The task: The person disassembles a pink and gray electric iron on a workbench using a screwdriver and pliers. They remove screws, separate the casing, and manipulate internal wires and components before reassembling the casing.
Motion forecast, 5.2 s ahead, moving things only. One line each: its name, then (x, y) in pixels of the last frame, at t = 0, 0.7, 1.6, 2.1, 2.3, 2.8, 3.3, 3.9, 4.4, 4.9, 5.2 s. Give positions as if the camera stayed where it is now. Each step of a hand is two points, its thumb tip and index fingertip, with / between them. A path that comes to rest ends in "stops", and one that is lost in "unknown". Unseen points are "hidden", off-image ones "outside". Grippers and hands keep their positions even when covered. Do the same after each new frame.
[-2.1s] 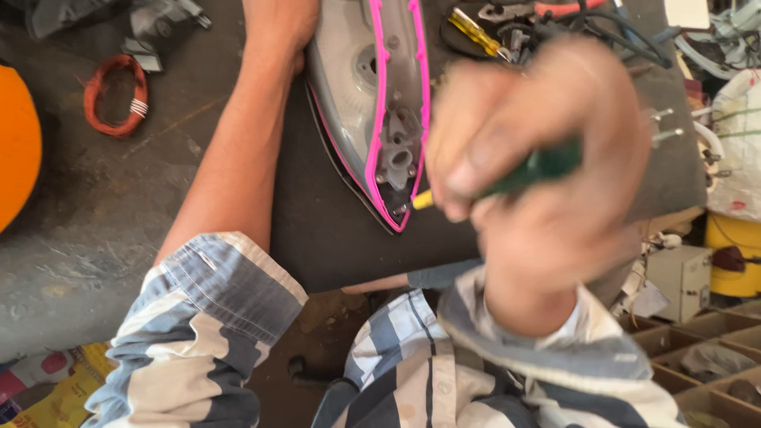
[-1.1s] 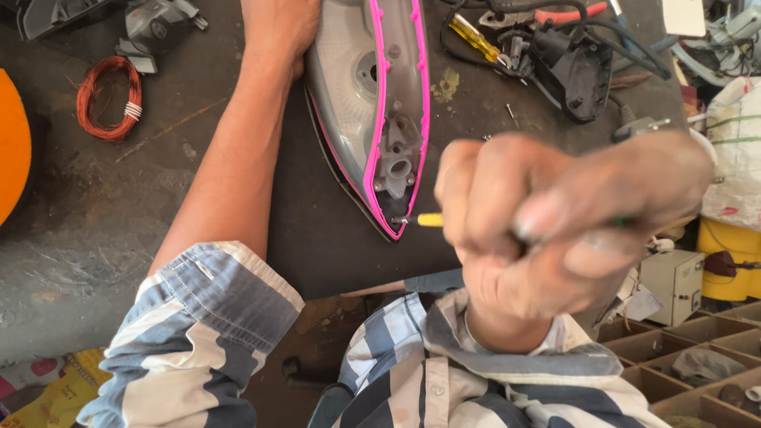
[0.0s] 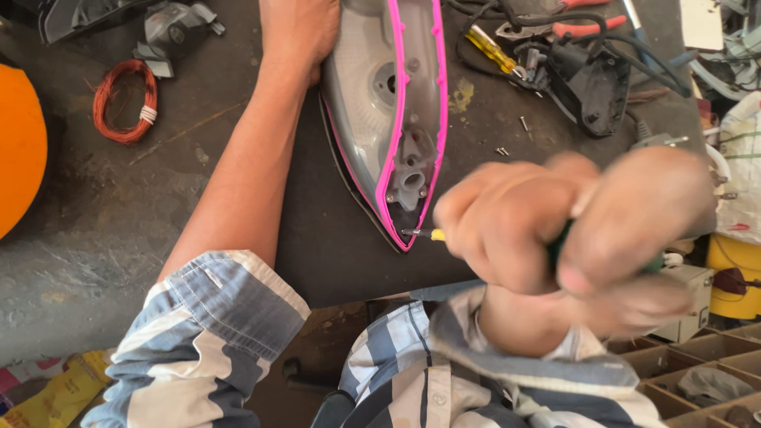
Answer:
pink and gray electric iron: (386, 93) (386, 92) (385, 94) (386, 89) (384, 88) (393, 90) (406, 92) (416, 92) (407, 71) (415, 94) (431, 132)
green-handled screwdriver: (553, 247) (562, 269) (553, 263) (614, 235) (583, 281) (705, 229) (614, 188) (574, 173) stops
left hand: outside/(329, 14) outside/(322, 17) outside/(321, 14) outside/(327, 7) outside/(327, 2) outside outside (442, 37)/outside (402, 32)/outside (374, 54)/outside (369, 147)/outside
right hand: (673, 303)/(575, 280) (670, 312)/(555, 227) (687, 272)/(546, 257) (660, 287)/(566, 302) (631, 279)/(566, 249) (730, 279)/outside (624, 209)/(657, 220) (571, 204)/(579, 200) (570, 203)/(578, 198) (567, 202)/(575, 197) (567, 202)/(571, 195)

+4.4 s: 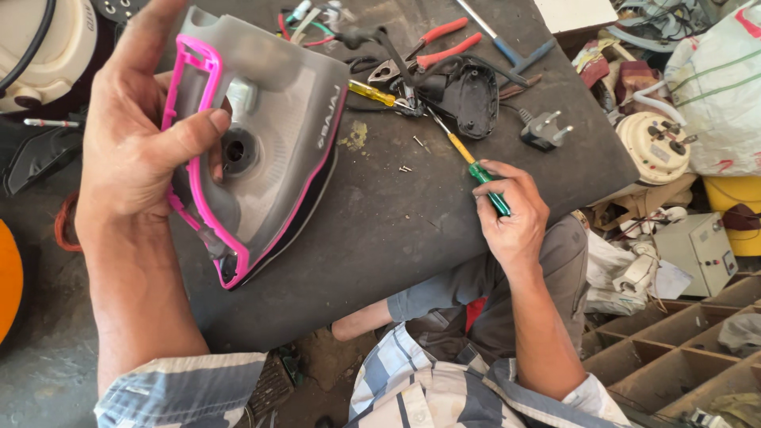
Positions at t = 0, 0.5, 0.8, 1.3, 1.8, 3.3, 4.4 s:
pink and gray electric iron: (259, 143) (248, 161) (267, 184) (292, 226) (301, 221) (292, 224) (290, 182)
left hand: (231, 122)/outside (185, 151)/(208, 15) (210, 208)/(239, 60) (252, 278)/(324, 172) (292, 255)/(342, 167) (286, 245)/(279, 215) (308, 149)/(293, 128)

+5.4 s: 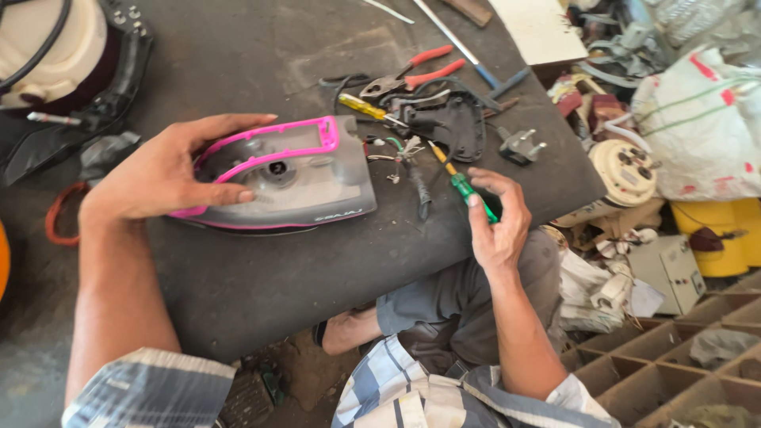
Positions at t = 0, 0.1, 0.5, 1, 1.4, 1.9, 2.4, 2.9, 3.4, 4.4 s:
pink and gray electric iron: (279, 178) (278, 176) (275, 179) (276, 185) (282, 194) (288, 193) (311, 209) (293, 216) (266, 199) (218, 140)
black plastic rear cover with power cord: (454, 121) (454, 121) (454, 121) (454, 127) (453, 120) (454, 117) (457, 120) (453, 117) (453, 127) (473, 47)
left hand: (250, 205)/(269, 121) (245, 204)/(268, 123) (237, 201)/(262, 125) (249, 207)/(267, 140) (250, 235)/(269, 170) (260, 244)/(285, 173) (351, 269)/(363, 209) (330, 264)/(336, 207) (262, 198)/(258, 149) (150, 98)/(162, 82)
right hand: (482, 185)/(487, 173) (496, 174)/(503, 160) (489, 145)/(503, 118) (455, 163)/(470, 117) (462, 158)/(477, 121) (479, 146)/(495, 112) (492, 139)/(501, 119) (486, 143)/(494, 118) (461, 164)/(473, 97) (503, 41)/(508, 30)

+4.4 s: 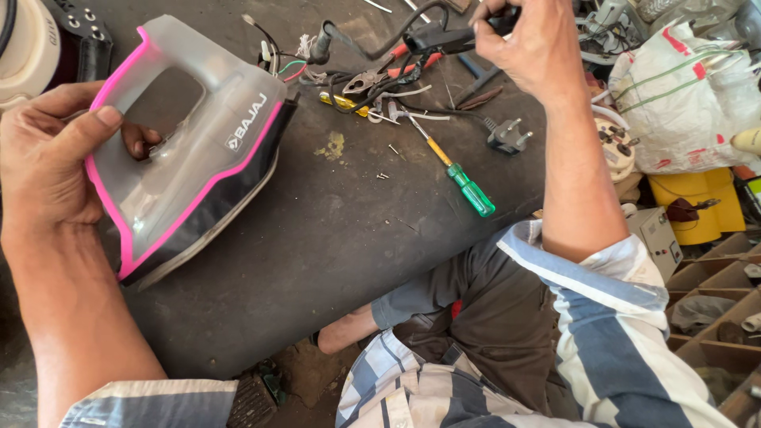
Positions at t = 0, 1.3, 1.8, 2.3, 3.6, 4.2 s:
pink and gray electric iron: (196, 149) (357, 211) (335, 217) stops
black plastic rear cover with power cord: (458, 38) (455, 98) stops
cream and maroon mixer base: (30, 50) (30, 50) (30, 50) outside outside outside
left hand: (118, 111)/(129, 93) (354, 235)/(361, 174) (253, 161)/(229, 117) (37, 150)/outside (75, 129)/(58, 84) (57, 144)/(53, 76)
right hand: (487, 30)/(492, 19) (477, 124)/(465, 102) (493, 149)/(487, 134) (466, 211)/(462, 201) (453, 220)/(446, 208) (448, 223)/(442, 211)

